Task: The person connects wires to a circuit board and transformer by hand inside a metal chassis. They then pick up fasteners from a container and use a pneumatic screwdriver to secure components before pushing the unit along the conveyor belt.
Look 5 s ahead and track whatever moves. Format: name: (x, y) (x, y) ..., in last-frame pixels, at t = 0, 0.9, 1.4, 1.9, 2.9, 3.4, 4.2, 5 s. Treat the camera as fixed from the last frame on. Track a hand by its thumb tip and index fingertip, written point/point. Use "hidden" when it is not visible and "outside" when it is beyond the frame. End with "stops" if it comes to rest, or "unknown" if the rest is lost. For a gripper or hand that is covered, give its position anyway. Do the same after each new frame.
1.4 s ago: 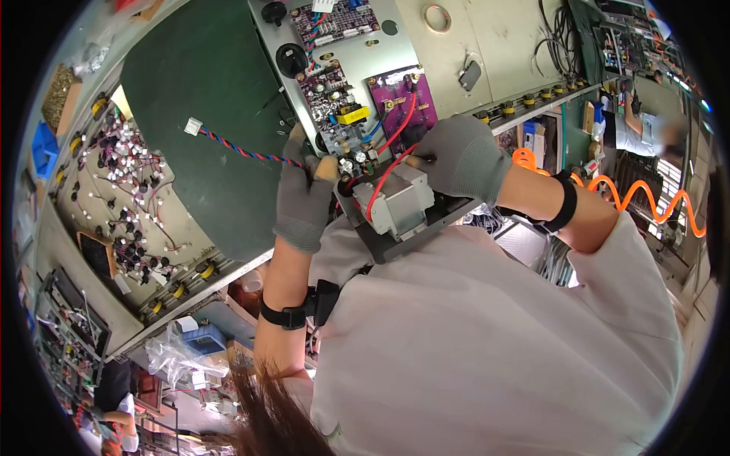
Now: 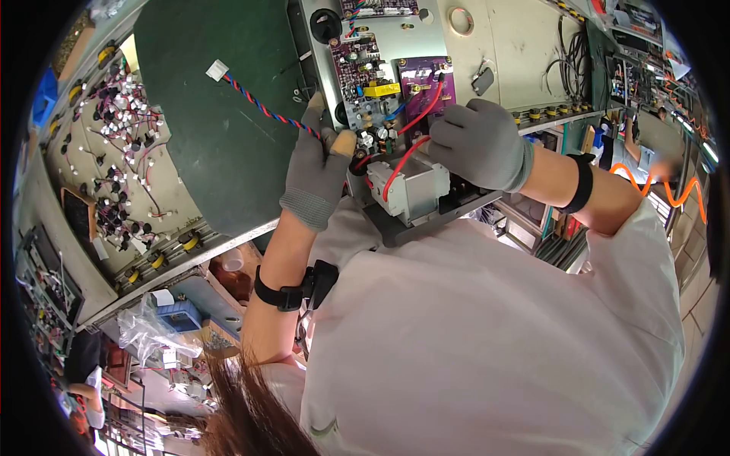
long red-blue twisted cable with white plugs: (267, 111) (266, 107) (268, 103) (398, 73) (383, 52) (250, 91) (271, 85) (259, 81)
left hand: (344, 139)/(323, 100) (350, 135)/(320, 97) (345, 138)/(323, 102) (383, 156)/(363, 143) (379, 139)/(368, 120) (345, 123)/(315, 104) (344, 125)/(316, 107) (329, 125)/(304, 100)
right hand: (443, 150)/(438, 147) (440, 147)/(431, 136) (431, 148)/(418, 135) (462, 125)/(457, 107) (430, 138)/(407, 126) (416, 130)/(417, 126) (403, 135)/(418, 131) (405, 137)/(416, 122)

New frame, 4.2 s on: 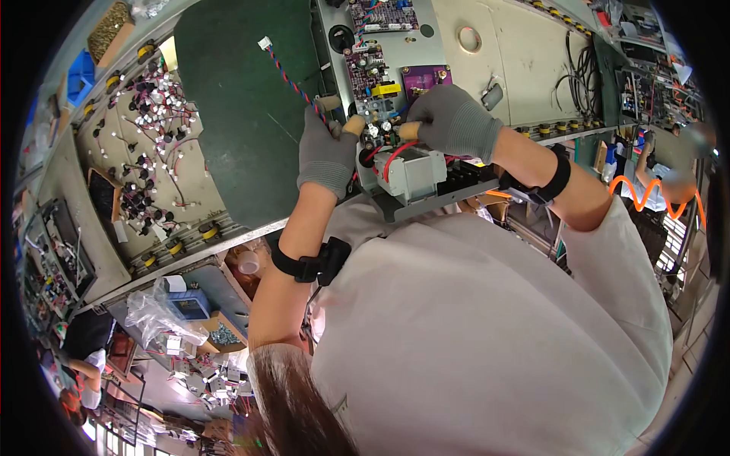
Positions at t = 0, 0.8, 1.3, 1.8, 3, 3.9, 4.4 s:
long red-blue twisted cable with white plugs: (295, 87) (285, 81) (412, 95) (411, 75) hidden hidden hidden
short twisted cable with wide white plug: (360, 16) (360, 16) (360, 16) (360, 16) (365, 6) (380, 27) (380, 26)
left hand: (356, 123)/(333, 108) (342, 120)/(323, 100) (402, 132)/(386, 92) (389, 106)/(392, 93) (366, 81)/(367, 51) (362, 84)/(363, 54) (360, 79)/(366, 53)
right hand: (406, 131)/(421, 129) (408, 132)/(419, 122) (484, 30)/(446, 44) (448, 69)/(437, 38) (397, 8)/outside (405, 26)/(389, 12) (399, 19)/(394, 12)

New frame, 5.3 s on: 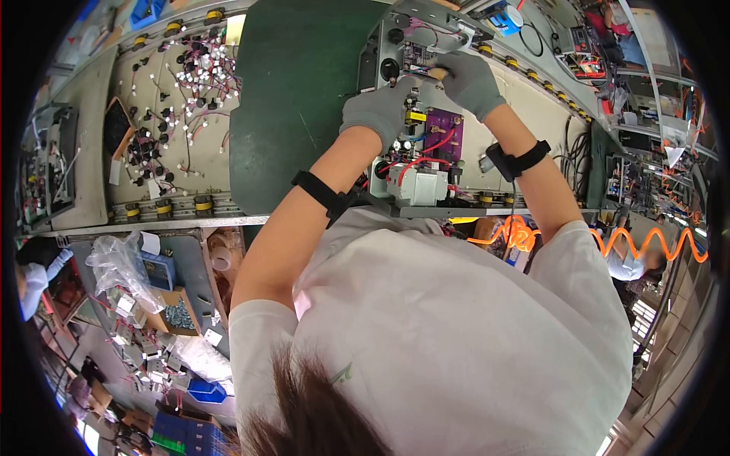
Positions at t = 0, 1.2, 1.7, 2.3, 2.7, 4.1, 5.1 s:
left hand: (397, 106)/(407, 85) (398, 105)/(405, 86) (398, 107)/(406, 88) (397, 107)/(404, 87) (396, 106)/(403, 85) (414, 79)/(416, 50) (386, 131)/(390, 106)
right hand: (436, 73)/(434, 62) (443, 72)/(438, 64) (445, 80)/(440, 69) (442, 81)/(437, 73) (464, 74)/(462, 72) (418, 111)/(404, 104) (432, 91)/(434, 84)

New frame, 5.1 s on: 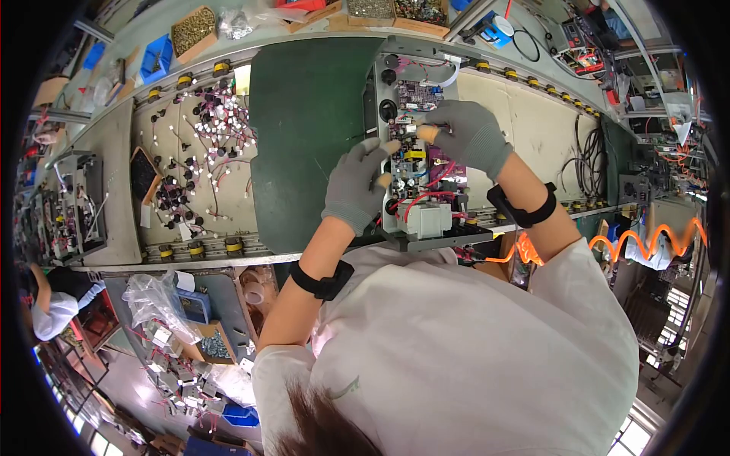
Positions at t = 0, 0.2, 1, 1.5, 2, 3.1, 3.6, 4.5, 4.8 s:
long red-blue twisted cable with white plugs: (411, 137) (404, 150) (494, 104) (479, 91) (481, 96) (412, 106) (438, 132) (434, 135) (432, 137)
left hand: (388, 172)/(388, 149) (392, 166)/(398, 168) (397, 172)/(372, 153) (393, 174)/(373, 151) (392, 175)/(372, 151) (393, 176)/(372, 150) (385, 174)/(368, 148) (386, 174)/(375, 150) (385, 173)/(374, 150)
right hand: (424, 130)/(426, 122) (424, 148)/(415, 140) (431, 116)/(422, 113) (423, 115)/(418, 113) (425, 118)/(419, 114) (430, 107)/(427, 101) (484, 174)/(479, 168) (465, 193)/(463, 174) (465, 192)/(463, 175)

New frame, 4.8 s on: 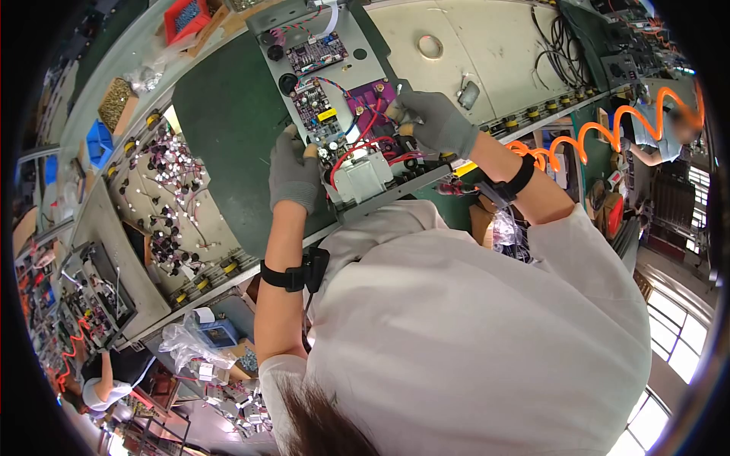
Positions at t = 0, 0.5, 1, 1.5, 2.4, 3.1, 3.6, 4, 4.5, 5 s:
long red-blue twisted cable with white plugs: (341, 89) (342, 88) (345, 86) (346, 105) stops
L-shaped metal socket wrench: hidden hidden hidden hidden (410, 78) (460, 107) (415, 157) (420, 164) stops
left hand: (312, 146)/(294, 130) (312, 146)/(294, 130) (311, 146)/(293, 128) (293, 183)/(278, 163) (342, 213)/(325, 184) (376, 158)/(371, 121) (397, 165)/(400, 155) (420, 175)/(411, 152) (407, 197)/(408, 159) (408, 194)/(413, 152)
right hand: (404, 130)/(393, 112) (404, 125)/(401, 115) (400, 117)/(398, 111) (405, 115)/(404, 100) (430, 110)/(416, 112) (471, 88)/(446, 87) (416, 155)/(406, 155) (412, 162)/(406, 163) (407, 162)/(406, 162) (407, 166)/(402, 165)

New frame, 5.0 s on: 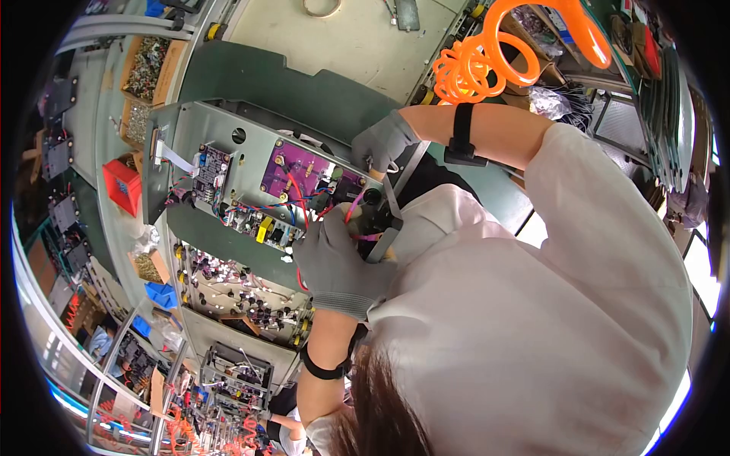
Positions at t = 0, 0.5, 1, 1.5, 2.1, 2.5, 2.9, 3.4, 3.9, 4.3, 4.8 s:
L-shaped metal socket wrench: (389, 170) (393, 171) (397, 169) (389, 168) (368, 214) (362, 191) (356, 171) (358, 174) (353, 211) (338, 190) (369, 159)
pink-red wire with ring terminal: (355, 204) (356, 205) (359, 204) (368, 221) (392, 253) (394, 249) (398, 241) (402, 236) (401, 235) (394, 233) (373, 209)
left hand: (376, 251)/(350, 215) (378, 251)/(351, 210) (378, 249)/(356, 211) (379, 247)/(356, 223) (386, 253)/(366, 244) (383, 251)/(365, 243) (378, 252)/(364, 244) (376, 254)/(365, 244) (373, 250)/(363, 243) (379, 255)/(361, 249) (346, 219)/(344, 210)
right hand: (376, 180)/(375, 174) (378, 182)/(377, 176) (376, 181)/(376, 172) (372, 178)/(369, 171) (370, 213)/(363, 209) (376, 211)/(369, 214) (382, 196)/(370, 206) (380, 193)/(372, 197) (362, 197)/(341, 205) (347, 188)/(327, 189) (378, 161)/(365, 159)

